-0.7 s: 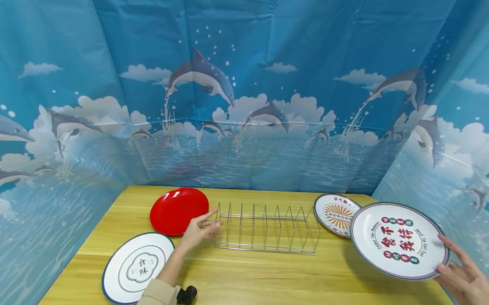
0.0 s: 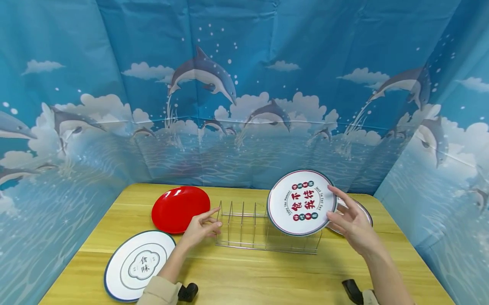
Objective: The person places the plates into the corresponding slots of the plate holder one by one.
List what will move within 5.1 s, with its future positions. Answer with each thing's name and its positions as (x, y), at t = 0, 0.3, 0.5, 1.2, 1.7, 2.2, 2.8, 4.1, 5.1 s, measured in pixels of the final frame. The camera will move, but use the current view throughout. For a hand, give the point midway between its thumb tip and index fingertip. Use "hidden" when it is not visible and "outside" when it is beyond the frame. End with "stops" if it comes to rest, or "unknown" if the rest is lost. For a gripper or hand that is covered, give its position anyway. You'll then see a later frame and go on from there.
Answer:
white plate with red characters: (302, 202) (271, 203) (259, 202) (242, 207) (238, 214) stops
white plate with orange sunburst: (351, 213) (351, 213) (351, 213) (351, 213) (351, 213) (351, 213) (351, 213) (342, 215) (353, 198)
right hand: (336, 199) (299, 195) (282, 194) (252, 200) (244, 208) (254, 202) (361, 191) (365, 228) (381, 207)

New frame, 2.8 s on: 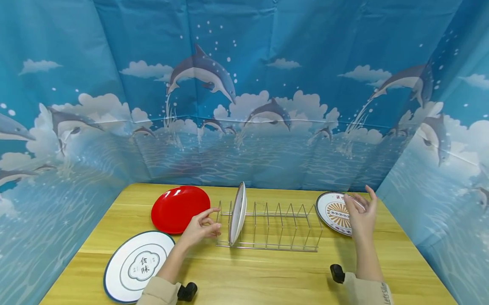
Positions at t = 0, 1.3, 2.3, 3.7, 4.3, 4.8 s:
white plate with orange sunburst: (342, 214) (343, 215) (354, 198) (259, 203) (251, 213) (251, 213)
right hand: (363, 191) (366, 228) (382, 207) (273, 202) (259, 212) (261, 210)

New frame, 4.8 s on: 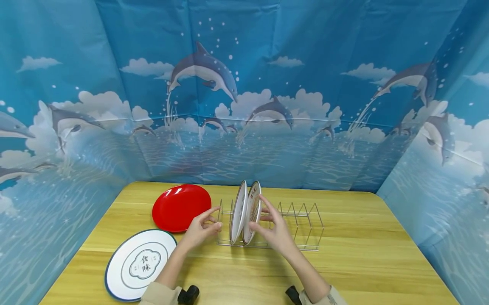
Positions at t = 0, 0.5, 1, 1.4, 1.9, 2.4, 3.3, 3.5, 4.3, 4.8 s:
white plate with blue rim and flower outline: (143, 264) (143, 264) (143, 264) (143, 264) (143, 265) (144, 264) (172, 217) (185, 209) (295, 164) (291, 194)
left hand: (227, 215) (178, 218) (118, 241) (111, 255) (122, 266) (123, 267) (147, 226) (162, 217) (216, 212) (227, 214)
right hand: (262, 209) (240, 240) (205, 253) (191, 253) (178, 263) (179, 266) (208, 217) (221, 207) (323, 180) (315, 194)

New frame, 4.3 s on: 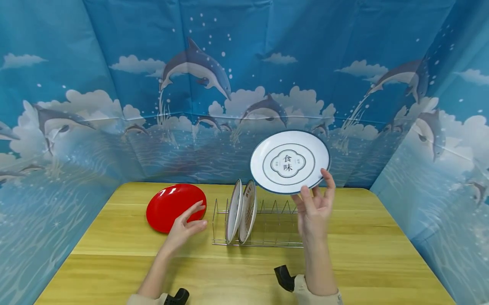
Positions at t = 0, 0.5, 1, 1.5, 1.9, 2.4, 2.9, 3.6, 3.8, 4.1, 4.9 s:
white plate with blue rim and flower outline: (290, 163) (286, 192) (269, 203) (260, 212) stops
left hand: (211, 211) (222, 213) (224, 214) (223, 214) (223, 214) (215, 212) (165, 208) (151, 215) (154, 215) (159, 214) (161, 219)
right hand: (317, 178) (310, 192) (286, 200) (270, 210) (270, 212) (277, 202) (225, 208) (197, 220) (198, 221) (198, 218) (196, 223)

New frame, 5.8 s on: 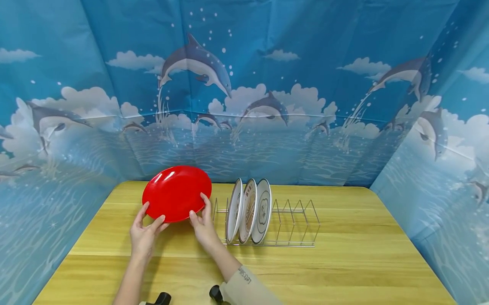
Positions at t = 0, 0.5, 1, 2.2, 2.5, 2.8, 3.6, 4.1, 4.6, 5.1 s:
white plate with red characters: (234, 211) (234, 211) (234, 211) (234, 211) (234, 211) (234, 211) (234, 211) (234, 211) (238, 212) (248, 218)
white plate with orange sunburst: (248, 211) (248, 211) (248, 211) (248, 211) (248, 211) (248, 211) (248, 211) (248, 211) (253, 211) (264, 211)
white plate with blue rim and flower outline: (262, 211) (262, 211) (262, 211) (262, 211) (262, 211) (262, 211) (262, 211) (262, 211) (267, 209) (277, 204)
red plate: (177, 194) (191, 181) (257, 150) (295, 200) (289, 200) (282, 202) (276, 209) (277, 210) (281, 205) (288, 193)
left hand: (163, 207) (176, 199) (209, 205) (224, 212) (223, 212) (224, 212) (223, 212) (223, 202) (230, 205) (239, 219)
right hand: (202, 201) (217, 189) (283, 169) (319, 201) (309, 201) (295, 204) (291, 209) (321, 217) (319, 211) (313, 191)

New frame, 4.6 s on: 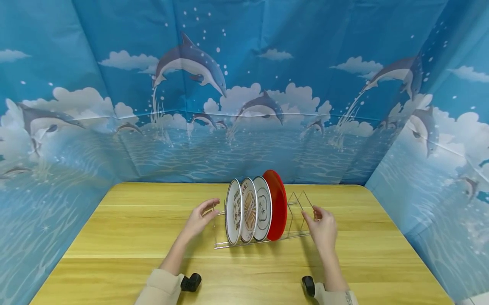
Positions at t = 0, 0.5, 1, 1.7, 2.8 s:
white plate with red characters: (234, 212) (245, 217) (245, 218) (245, 218) (250, 227)
white plate with orange sunburst: (249, 210) (261, 210) (263, 210) (263, 210) (254, 201)
white plate with blue rim and flower outline: (263, 208) (273, 203) (276, 203) (276, 203) (257, 189)
red plate: (277, 204) (284, 192) (285, 192) (285, 192) (260, 177)
metal wire plate rack: (266, 225) (267, 227) (268, 227) (268, 227) (249, 242)
left hand: (226, 205) (235, 219) (231, 210) (236, 214) (242, 237)
right hand: (315, 209) (309, 190) (317, 182) (250, 231) (263, 247)

